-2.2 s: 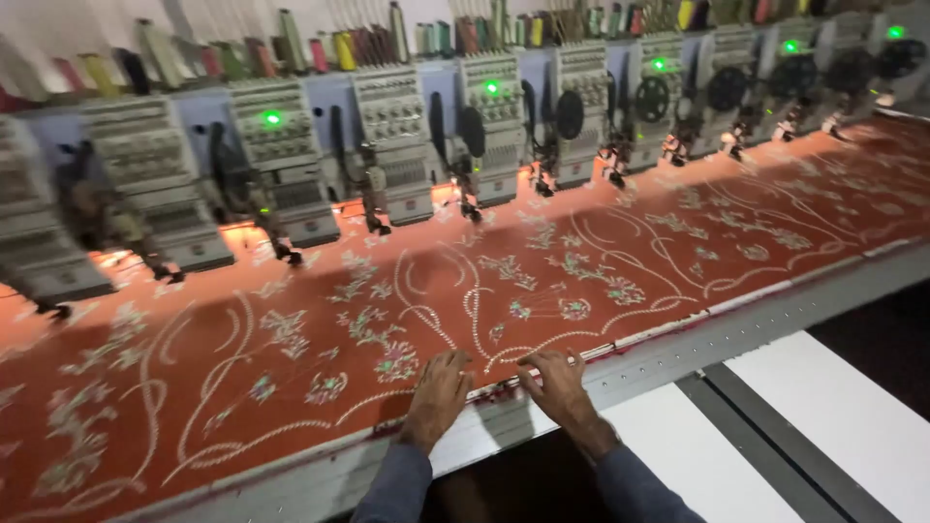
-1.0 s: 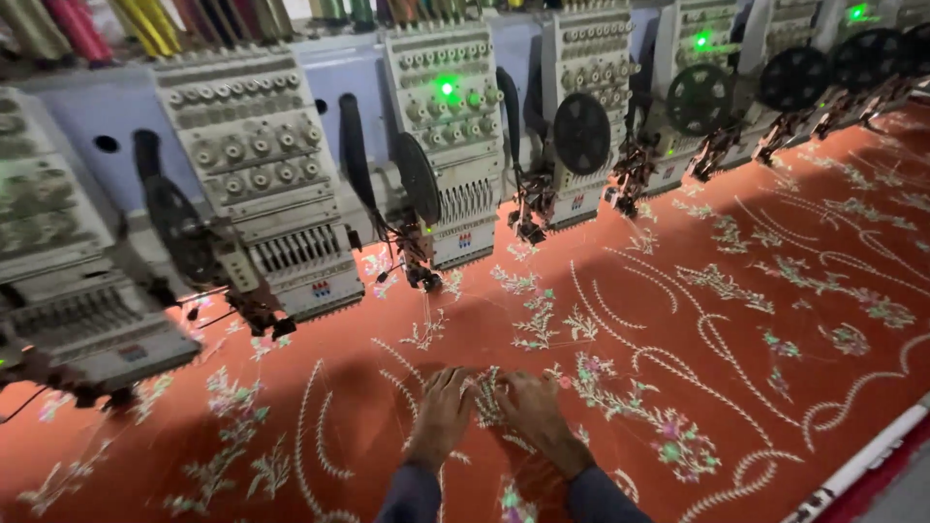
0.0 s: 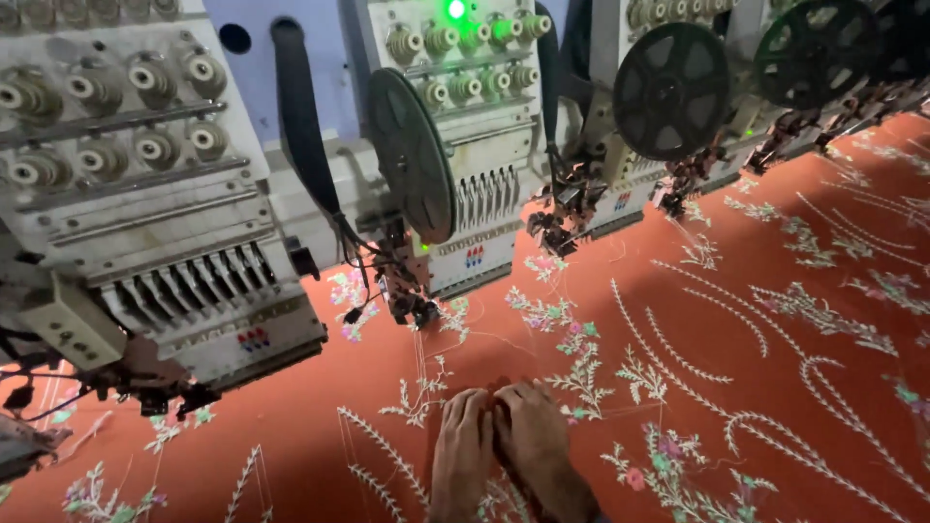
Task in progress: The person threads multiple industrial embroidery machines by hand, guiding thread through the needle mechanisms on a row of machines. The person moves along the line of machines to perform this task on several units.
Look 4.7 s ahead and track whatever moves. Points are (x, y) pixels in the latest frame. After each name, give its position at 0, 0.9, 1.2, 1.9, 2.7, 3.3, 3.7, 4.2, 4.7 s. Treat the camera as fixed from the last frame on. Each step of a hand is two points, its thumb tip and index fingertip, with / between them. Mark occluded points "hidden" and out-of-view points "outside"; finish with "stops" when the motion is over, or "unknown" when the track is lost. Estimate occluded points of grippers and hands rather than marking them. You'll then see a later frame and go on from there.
thin light embroidery threads: (494, 325) (485, 317) (476, 309) (489, 331) (488, 323) (480, 320) (492, 368) (490, 336) (478, 340)
left hand: (490, 410)/(493, 397) (477, 440)/(487, 390) (476, 440)/(487, 394) (477, 422)/(487, 386) (529, 431)/(539, 447) (521, 426)/(530, 439) (485, 420)/(478, 370) (491, 416)/(499, 420) (501, 417)/(508, 426)
right hand: (497, 408)/(498, 401) (498, 307)/(497, 302) (482, 291)/(481, 288) (522, 339)/(500, 337) (495, 296)/(505, 294) (486, 312)/(484, 303) (508, 385)/(499, 391) (508, 337)/(501, 338) (465, 301)/(480, 294)

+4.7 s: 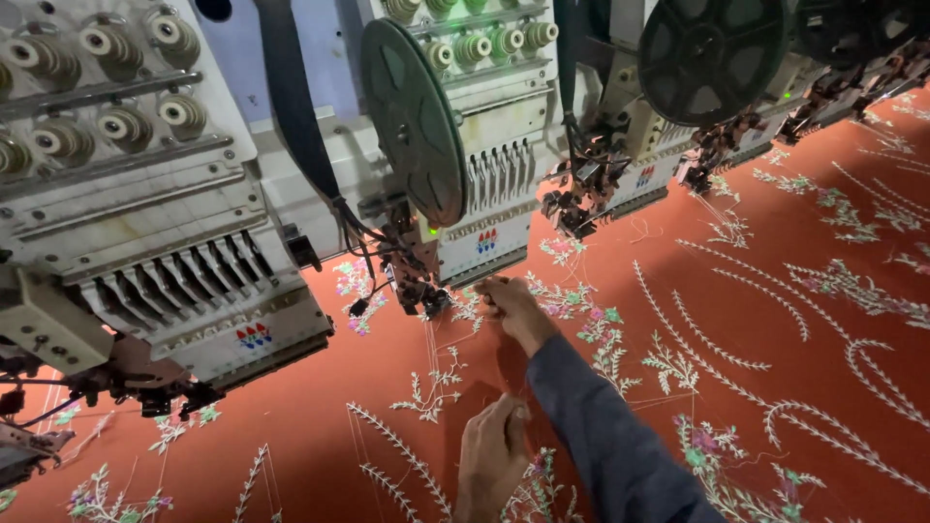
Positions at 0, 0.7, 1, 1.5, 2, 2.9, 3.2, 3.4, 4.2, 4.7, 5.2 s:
thin light embroidery threads: (491, 327) (517, 366) (497, 369) (503, 372) (504, 377) (495, 358) (488, 354) (487, 356) (489, 376) (498, 392) (498, 363)
left hand: (519, 409)/(526, 419) (492, 398)/(501, 395) (494, 404)/(485, 373) (518, 404)/(515, 389) (513, 405)/(524, 406) (505, 395)/(518, 410) (499, 393)/(511, 407) (497, 395)/(507, 409) (482, 395)/(485, 393) (479, 393)/(490, 373) (495, 397)/(508, 390)
right hand: (476, 286)/(492, 279) (531, 347)/(525, 354) (508, 389)/(498, 399) (523, 416)/(510, 421) (540, 434)/(528, 448) (467, 300)/(465, 303) (471, 289)/(470, 288) (470, 290)/(490, 283) (500, 348)/(506, 335) (515, 436)/(522, 427) (510, 312)/(503, 298)

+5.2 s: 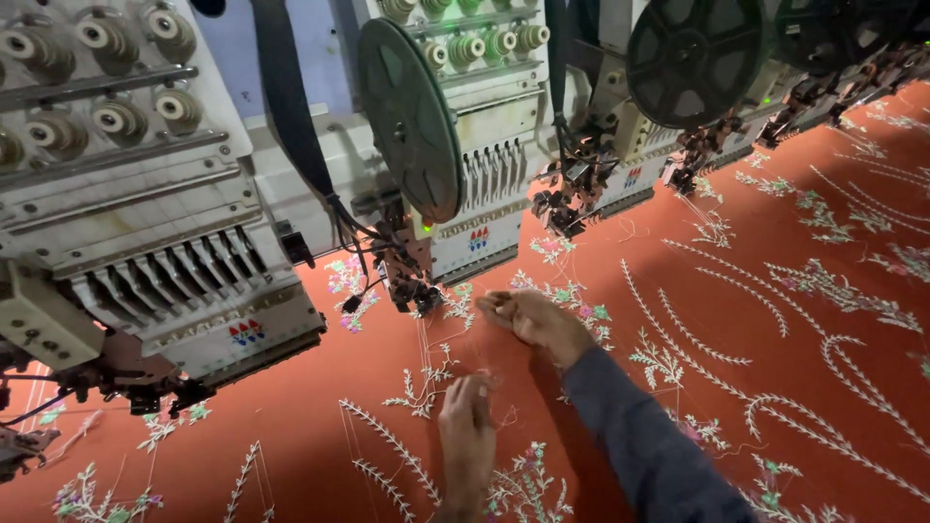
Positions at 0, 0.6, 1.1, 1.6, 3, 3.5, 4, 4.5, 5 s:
left hand: (483, 388)/(497, 381) (508, 401)/(525, 401) (500, 400)/(515, 408) (503, 396)/(513, 383) (492, 392)/(507, 395) (491, 392)/(504, 413) (502, 403)/(512, 419) (496, 394)/(509, 410) (511, 401)/(519, 420)
right hand: (499, 306)/(491, 293) (483, 279)/(478, 287) (497, 289)/(486, 293) (489, 260)/(472, 265) (489, 259)/(473, 265) (486, 272)/(484, 273) (483, 288)/(475, 292) (482, 266)/(470, 263) (464, 297)/(462, 299)

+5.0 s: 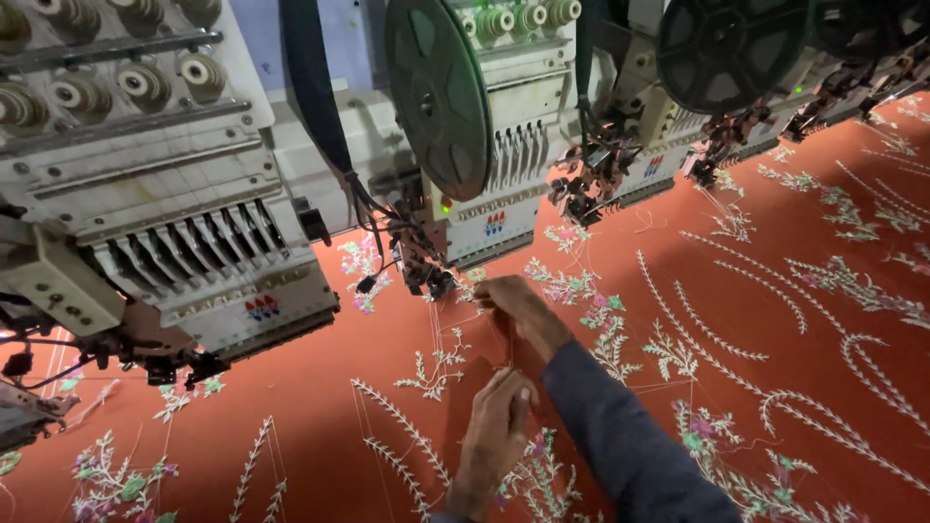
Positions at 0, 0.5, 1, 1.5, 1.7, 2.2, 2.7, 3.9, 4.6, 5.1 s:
thin light embroidery threads: (510, 343) (498, 339) (492, 343) (482, 341) (480, 339) (485, 340) (487, 322) (475, 320) (453, 338) hidden
left hand: (525, 384)/(533, 404) (503, 373)/(519, 383) (498, 374)/(509, 388) (487, 365)/(499, 381) (486, 368)/(500, 380) (478, 368)/(491, 366) (484, 315)/(479, 308) (480, 361)/(484, 360) (476, 400)/(483, 397) outside
right hand: (478, 281)/(475, 284) (484, 251)/(466, 254) (481, 279)/(478, 281) (453, 277)/(471, 268) (452, 277)/(466, 273) (486, 304)/(499, 298) (488, 339)/(499, 326) (474, 259)/(463, 252) (480, 339)/(472, 326) outside

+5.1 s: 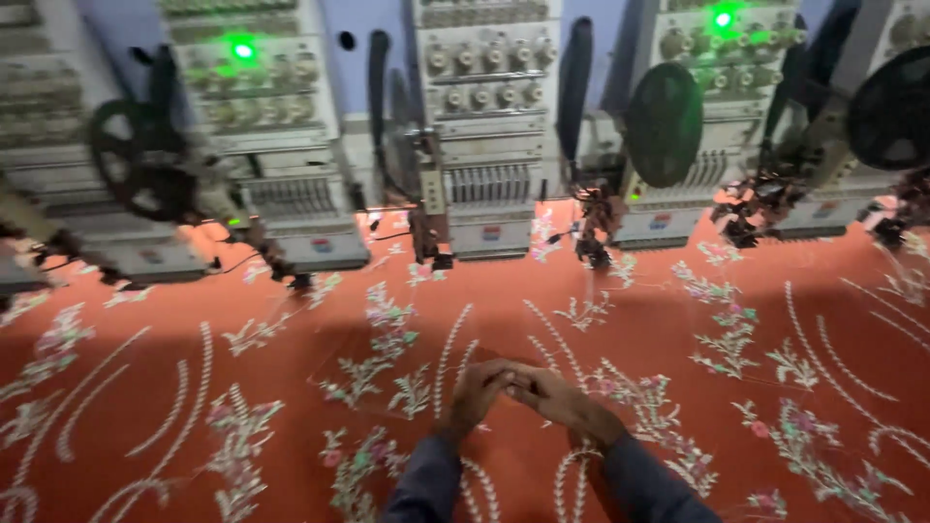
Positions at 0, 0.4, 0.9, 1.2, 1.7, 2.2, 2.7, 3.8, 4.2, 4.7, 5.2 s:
thin light embroidery threads: hidden hidden hidden (538, 310) (532, 312) (534, 294) (530, 288) (539, 289) (547, 301) (548, 298) (564, 305)
left hand: (514, 374)/(526, 372) (498, 386)/(495, 384) (517, 373)/(534, 381) (510, 351)/(524, 345) (508, 308)/(499, 291) (527, 304)/(531, 302) (535, 307)/(537, 311) (530, 298)/(528, 305) (532, 300)/(530, 305) (532, 300)/(531, 301) (560, 310)/(563, 314)
right hand: (505, 389)/(489, 367) (538, 399)/(517, 396) (587, 359)/(574, 361) (578, 348)/(553, 336) (557, 312)/(542, 309) (553, 292)/(539, 292) (528, 275)/(524, 280) (556, 276)/(559, 277) (547, 274)/(550, 269) (547, 275)/(563, 268) (566, 304)/(581, 289)

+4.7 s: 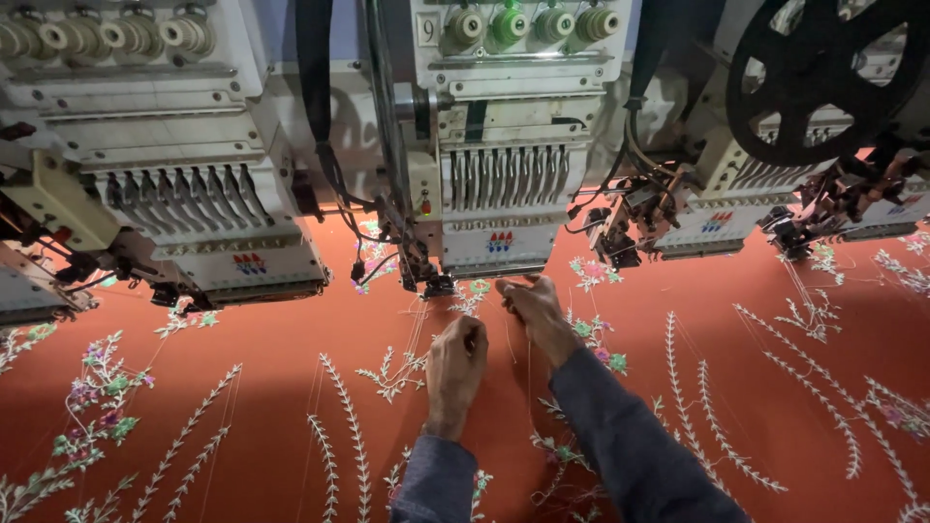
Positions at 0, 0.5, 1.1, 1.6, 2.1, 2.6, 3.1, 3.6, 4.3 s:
thin light embroidery threads: (506, 325) (528, 347) (525, 338) (509, 333) (508, 340) (504, 333) (510, 336) (518, 339) (507, 323)
left hand: (482, 332)/(482, 332) (522, 350)/(526, 355) (507, 339)/(526, 341) (490, 339)/(506, 339) (489, 338)/(502, 337) (479, 334)/(494, 328) (498, 342)/(510, 340) (507, 341)/(521, 344) (497, 337)/(508, 344)
right hand: (503, 291)/(525, 278) (530, 342)/(551, 322) (522, 272)/(520, 273) (510, 287)/(514, 289) (498, 293)/(503, 284) (497, 298)/(522, 286) (510, 328)/(530, 318) (516, 278)/(511, 279) (517, 276)/(504, 265)

